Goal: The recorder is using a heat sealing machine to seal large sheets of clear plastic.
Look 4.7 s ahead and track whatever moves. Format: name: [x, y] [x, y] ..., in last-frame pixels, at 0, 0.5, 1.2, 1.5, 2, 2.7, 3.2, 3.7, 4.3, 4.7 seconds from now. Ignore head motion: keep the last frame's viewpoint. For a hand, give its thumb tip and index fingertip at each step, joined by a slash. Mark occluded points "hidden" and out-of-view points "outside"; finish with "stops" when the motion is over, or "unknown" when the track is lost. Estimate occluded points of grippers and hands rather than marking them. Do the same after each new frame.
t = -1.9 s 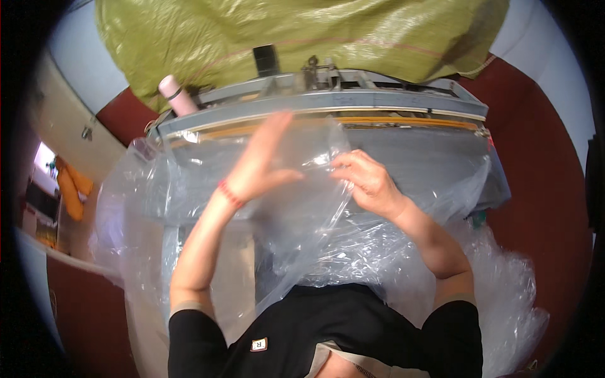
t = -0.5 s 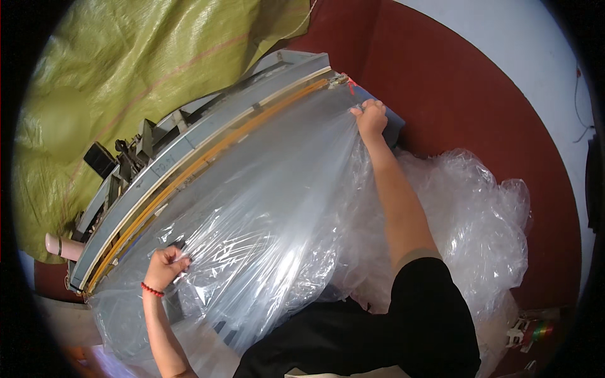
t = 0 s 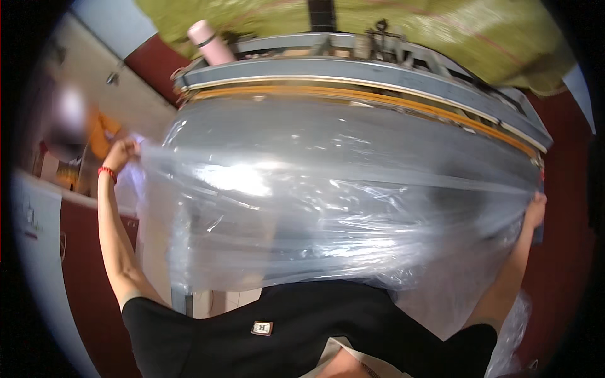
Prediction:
large clear plastic sheet: [317, 213] [303, 194] [320, 196] [363, 186] [355, 172] [305, 186] [328, 194] [322, 203] [351, 182] [355, 180]
left hand: [137, 152]/[137, 151] [191, 143]/[183, 134] [256, 119]/[255, 117] [215, 101]/[217, 102] [208, 98]/[210, 104] [172, 130]/[168, 129] [237, 181]/[228, 158] [231, 124]/[225, 123] [215, 97]/[217, 100] [209, 101]/[213, 102]
right hand: [538, 193]/[539, 196] [538, 191]/[539, 196] [566, 217]/[566, 211] [542, 167]/[543, 168] [522, 143]/[521, 148] [395, 109]/[401, 100] [512, 180]/[516, 188] [524, 188]/[525, 199] [511, 138]/[511, 142] [516, 148]/[519, 148]

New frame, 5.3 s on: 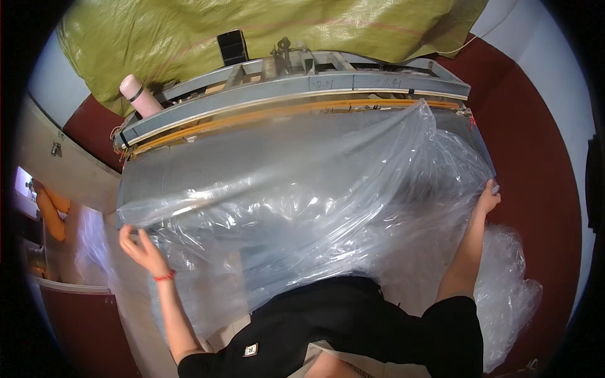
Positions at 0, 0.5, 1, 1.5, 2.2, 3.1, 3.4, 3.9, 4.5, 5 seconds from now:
large clear plastic sheet: [312, 208] [308, 217] [270, 230] [262, 228] [297, 246] [286, 206] [320, 193] [343, 198] [319, 231] [260, 228]
left hand: [143, 230]/[139, 226] [194, 252]/[198, 245] [225, 190]/[202, 149] [226, 145]/[223, 144] [195, 299]/[201, 297] [125, 190]/[117, 186] [126, 160]/[126, 162] [437, 244]/[447, 222] [168, 296]/[156, 273] [73, 184]/[71, 178]
right hand: [491, 181]/[495, 186] [392, 89]/[387, 77] [263, 117]/[266, 115] [235, 128]/[228, 114] [502, 164]/[500, 162] [476, 141]/[480, 147] [472, 138]/[473, 143] stops

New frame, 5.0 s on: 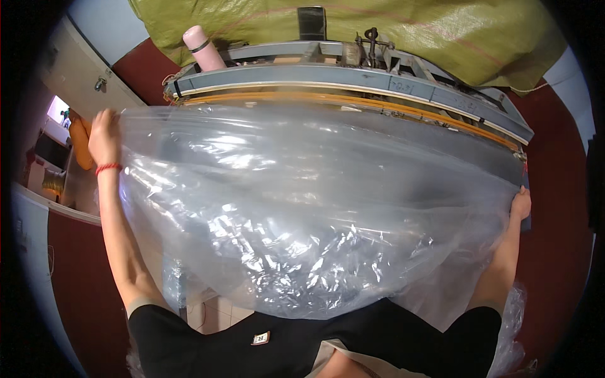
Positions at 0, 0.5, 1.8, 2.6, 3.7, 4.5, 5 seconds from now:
large clear plastic sheet: [307, 213] [326, 203] [369, 195] [364, 182] [325, 219] [359, 214] [372, 214]
left hand: [118, 117]/[117, 111] [257, 146]/[256, 126] [235, 92]/[239, 97] [218, 96]/[220, 104] [226, 231]/[230, 231] [187, 129]/[182, 123] [278, 113]/[281, 114]
right hand: [524, 187]/[524, 192] [525, 189]/[526, 194] [539, 178]/[535, 178] [513, 151]/[514, 153] [461, 147]/[463, 151] [529, 205]/[529, 211] [528, 203]/[530, 208]

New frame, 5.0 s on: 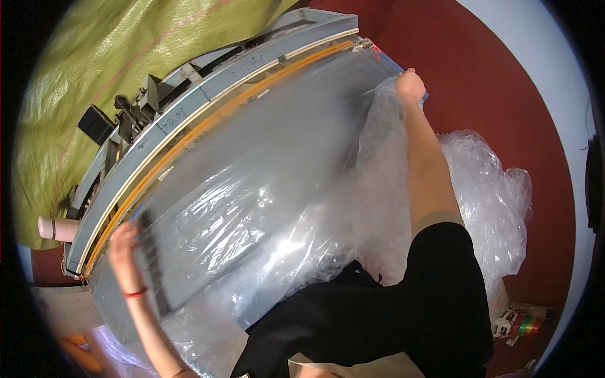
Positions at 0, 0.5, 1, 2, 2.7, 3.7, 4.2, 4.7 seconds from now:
large clear plastic sheet: [274, 217] [278, 211] [291, 220] [286, 251] [230, 307] [221, 281] [235, 275] [241, 237]
left hand: [123, 243]/[128, 236] [368, 251]/[376, 242] [319, 244]/[322, 238] [255, 330]/[266, 322] outside [128, 322]/[115, 311] [126, 277]/[121, 273] [83, 276]/[91, 276]
right hand: [403, 75]/[409, 77] [400, 75]/[404, 76] [400, 74]/[403, 74] [395, 71]/[401, 72] [398, 69]/[404, 71] [404, 70]/[409, 73] [430, 68]/[428, 70] [416, 44]/[419, 48]

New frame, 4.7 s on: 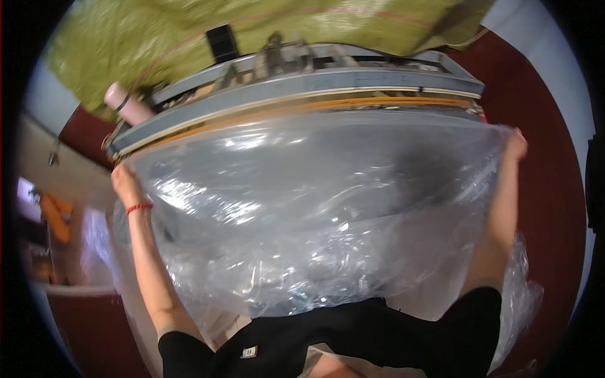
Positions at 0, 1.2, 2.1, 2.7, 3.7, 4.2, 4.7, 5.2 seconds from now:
large clear plastic sheet: [317, 213] [294, 208] [256, 267] [234, 260] [350, 222] [364, 225] [291, 236] [271, 230]
left hand: [124, 162]/[132, 167] [130, 169]/[131, 170] [161, 265]/[165, 266] [64, 227]/[60, 219] [340, 195]/[348, 194] [292, 226]/[308, 217] [137, 240]/[141, 212] [161, 220]/[156, 215]
right hand: [514, 129]/[514, 133] [475, 111]/[474, 111] [251, 167]/[261, 167] [525, 174]/[526, 181] [497, 156]/[500, 162] [497, 153]/[500, 156] stops

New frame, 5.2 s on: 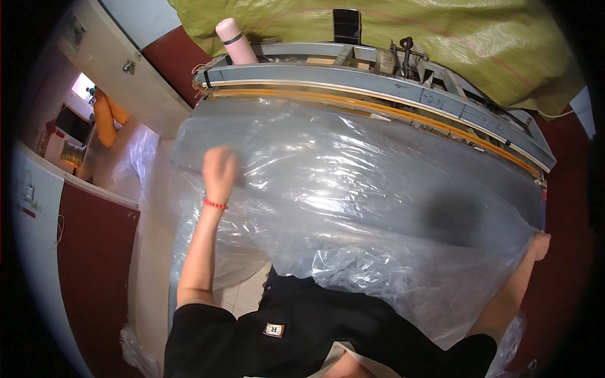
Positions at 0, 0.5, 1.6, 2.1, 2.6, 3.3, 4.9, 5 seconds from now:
large clear plastic sheet: [336, 213] [337, 202] [383, 203] [388, 188] [380, 191] [330, 226] [295, 192] [307, 200]
left hand: [231, 159]/[229, 152] [259, 110]/[258, 102] [225, 91]/[227, 98] [218, 93]/[218, 99] [211, 94]/[216, 105] [291, 135]/[284, 138] [178, 125]/[159, 113] [195, 144]/[176, 130]
right hand: [544, 230]/[544, 236] [543, 230]/[544, 236] [562, 213]/[557, 219] [535, 171]/[534, 177] [540, 175]/[539, 177] [561, 184]/[565, 177] [543, 214]/[541, 215] [540, 217]/[540, 223]

